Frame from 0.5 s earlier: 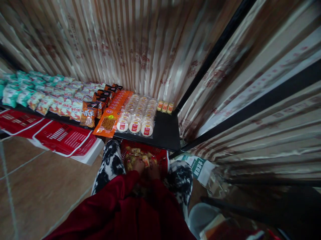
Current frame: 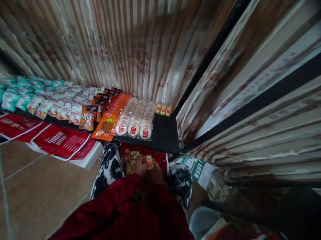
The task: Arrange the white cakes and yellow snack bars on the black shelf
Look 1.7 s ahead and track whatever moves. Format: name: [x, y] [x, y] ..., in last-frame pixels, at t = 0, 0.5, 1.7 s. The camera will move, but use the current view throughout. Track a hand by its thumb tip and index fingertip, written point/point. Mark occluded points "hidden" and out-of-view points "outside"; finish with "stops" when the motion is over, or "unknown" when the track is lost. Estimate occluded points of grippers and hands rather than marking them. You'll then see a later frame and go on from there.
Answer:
yellow snack bar with red label: [149, 162] [153, 159] [162, 142]
left hand: [145, 163]/[148, 160] [148, 159]/[150, 155] [157, 145]/[160, 140]

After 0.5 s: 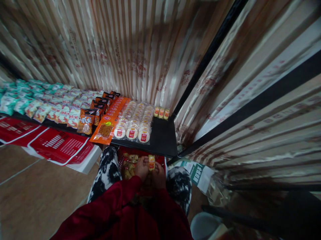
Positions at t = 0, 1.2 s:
yellow snack bar with red label: [151, 163] [160, 146]
left hand: [146, 163]/[149, 159] [155, 148]/[158, 143]
right hand: [153, 169]/[153, 162] [161, 151]/[162, 146]

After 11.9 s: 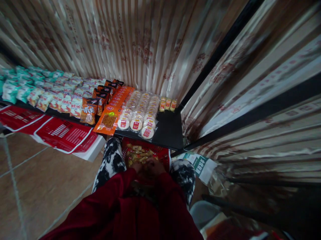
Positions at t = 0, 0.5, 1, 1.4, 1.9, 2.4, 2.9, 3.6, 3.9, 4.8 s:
yellow snack bar with red label: hidden [147, 158] [150, 157] [154, 155] [155, 152] [158, 149] [160, 144] [167, 129] [169, 127] [173, 119]
right hand: [149, 165]/[146, 163] [151, 159]/[150, 157] [155, 154]/[153, 151] [158, 152]/[157, 149] [161, 151]/[158, 149] [163, 151]/[159, 148] [161, 147]/[158, 146] [168, 132]/[167, 132] [169, 132]/[169, 129] unknown

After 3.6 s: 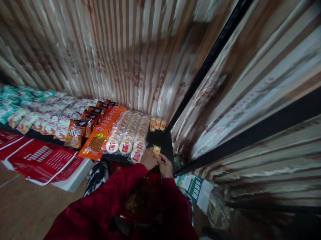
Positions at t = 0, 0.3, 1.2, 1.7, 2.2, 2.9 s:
yellow snack bar with red label: [156, 152] [158, 149] [162, 140] [163, 136] [162, 131] [161, 128]
left hand: [155, 156]/[156, 151] [158, 154]/[157, 149] [163, 145]/[160, 140] [165, 141]/[164, 138] [163, 138]/[162, 136] [161, 134]/[161, 134]

